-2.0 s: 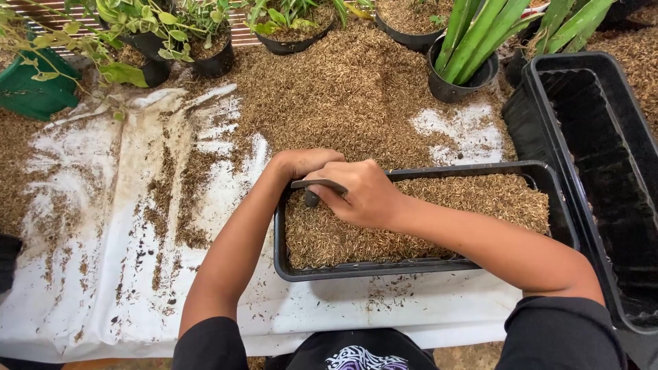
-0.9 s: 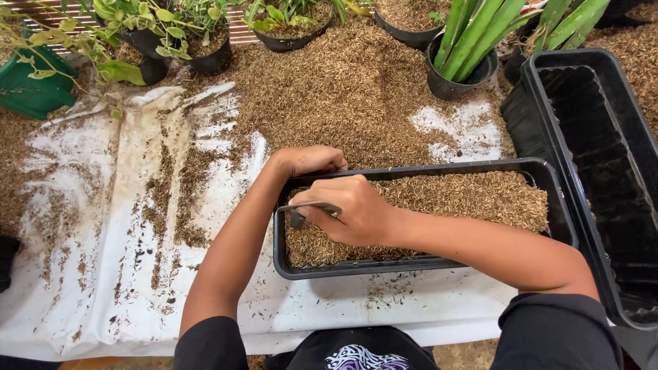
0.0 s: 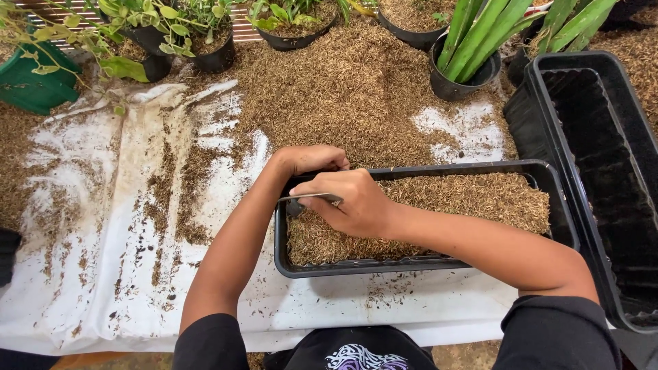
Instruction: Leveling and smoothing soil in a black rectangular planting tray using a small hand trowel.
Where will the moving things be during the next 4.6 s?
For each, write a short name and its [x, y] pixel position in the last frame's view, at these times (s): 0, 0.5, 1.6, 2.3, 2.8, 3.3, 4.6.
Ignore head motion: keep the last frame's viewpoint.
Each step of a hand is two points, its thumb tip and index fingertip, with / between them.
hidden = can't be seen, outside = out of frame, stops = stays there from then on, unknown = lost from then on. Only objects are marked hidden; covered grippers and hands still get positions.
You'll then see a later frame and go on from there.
small black hand trowel: [306, 199] [332, 171] [325, 205] [308, 194] [309, 174] [299, 196] [323, 236]
black rectangular planting tray with soil: [422, 219] [423, 217] [416, 219] [408, 217] stops
left hand: [345, 164]/[344, 176] [350, 180]/[356, 182] [350, 176]/[345, 188] [336, 171]/[328, 180] [331, 184]/[334, 185] [335, 171]/[331, 182] [337, 171]/[327, 179]
right hand: [302, 197]/[291, 194] [326, 171]/[324, 177] [318, 207]/[320, 215] [299, 195]/[295, 198] [305, 174]/[295, 171] [296, 194]/[284, 191] [318, 234]/[305, 234]

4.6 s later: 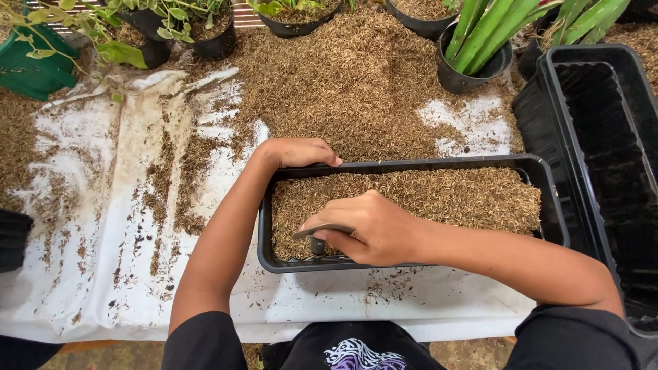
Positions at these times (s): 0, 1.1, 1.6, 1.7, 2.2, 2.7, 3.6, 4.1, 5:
small black hand trowel: [322, 232] [332, 177] [320, 175] [321, 175] [321, 194] [321, 222] [339, 204] [338, 162] [334, 183]
right hand: [317, 231]/[303, 230] [332, 174]/[320, 172] [318, 173]/[310, 169] [318, 172]/[311, 169] [316, 194]/[304, 188] [315, 224]/[304, 220] [342, 202]/[327, 199] [338, 159]/[329, 156] [335, 182]/[326, 180]

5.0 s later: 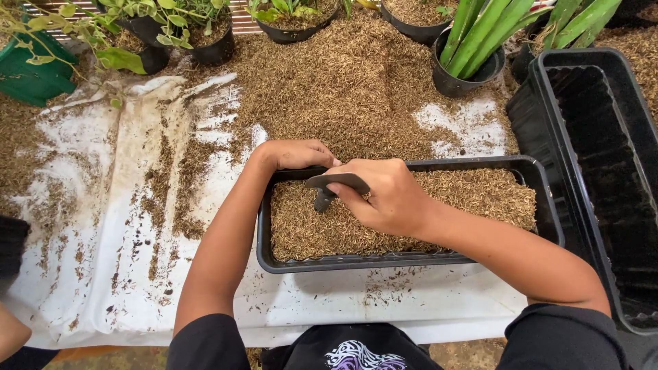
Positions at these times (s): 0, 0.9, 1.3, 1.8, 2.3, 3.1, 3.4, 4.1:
small black hand trowel: [333, 184] [336, 228] [356, 232] [354, 198] [350, 167] [338, 173] [340, 200] [368, 208]
right hand: [333, 183]/[324, 182] [339, 227]/[325, 224] [365, 229]/[348, 228] [358, 196]/[343, 192] [357, 165]/[344, 161] [344, 173]/[333, 169] [344, 198]/[332, 199] [376, 208]/[360, 206]

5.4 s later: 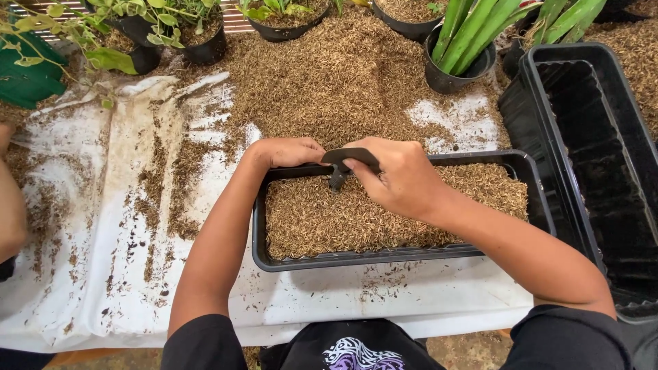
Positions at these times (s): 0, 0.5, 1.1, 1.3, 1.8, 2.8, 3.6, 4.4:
small black hand trowel: [347, 161] [361, 157] [370, 177] [374, 187] [372, 215] [351, 156] [342, 148] [341, 188]
black rectangular planting tray with soil: [401, 210] [402, 210] [402, 210] [402, 210] [402, 210] [399, 210] [370, 205] [371, 205]
left hand: [327, 163]/[315, 172] [333, 159]/[323, 171] [333, 161]/[325, 173] [333, 161]/[325, 173] [330, 160]/[320, 171] [329, 162]/[319, 170] [323, 155]/[326, 159] [318, 155]/[317, 157]
right hand: [351, 160]/[340, 155] [366, 159]/[355, 155] [377, 177]/[363, 175] [375, 187]/[363, 184] [378, 212]/[363, 212] [355, 157]/[344, 153] [342, 148]/[341, 159] [340, 186]/[338, 194]

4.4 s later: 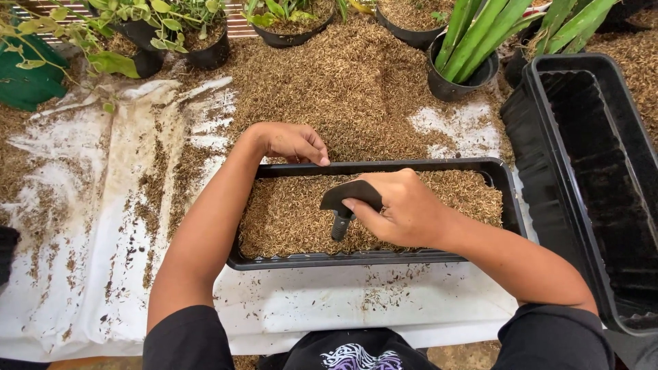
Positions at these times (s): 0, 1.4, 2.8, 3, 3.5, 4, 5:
small black hand trowel: [349, 199] [345, 163] [377, 205] [374, 213] [362, 200] [363, 156] [382, 177]
right hand: [348, 197]/[345, 205] [350, 161]/[340, 157] [385, 203]/[370, 201] [381, 210]/[367, 207] [369, 197]/[355, 196] [365, 153]/[357, 158] [383, 173]/[383, 184]

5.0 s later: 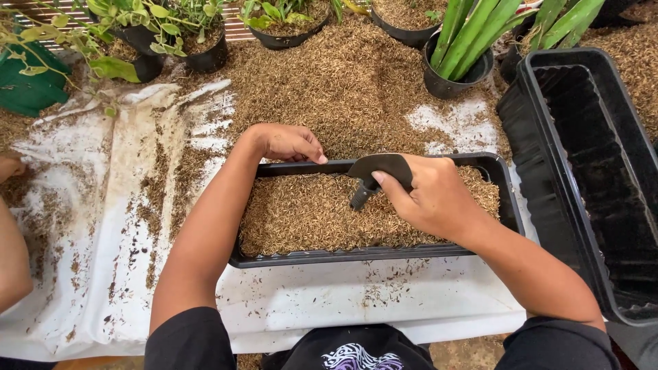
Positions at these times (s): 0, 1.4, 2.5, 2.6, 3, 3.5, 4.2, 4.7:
small black hand trowel: [376, 172] [398, 208] [389, 153] [393, 151] [396, 158] [402, 155] [405, 179] [429, 197]
right hand: [378, 167]/[378, 178] [405, 210]/[392, 211] [391, 152]/[388, 161] [399, 150]/[392, 156] [402, 155]/[399, 163] [407, 150]/[413, 170] [412, 177]/[408, 189] [440, 199]/[431, 196]

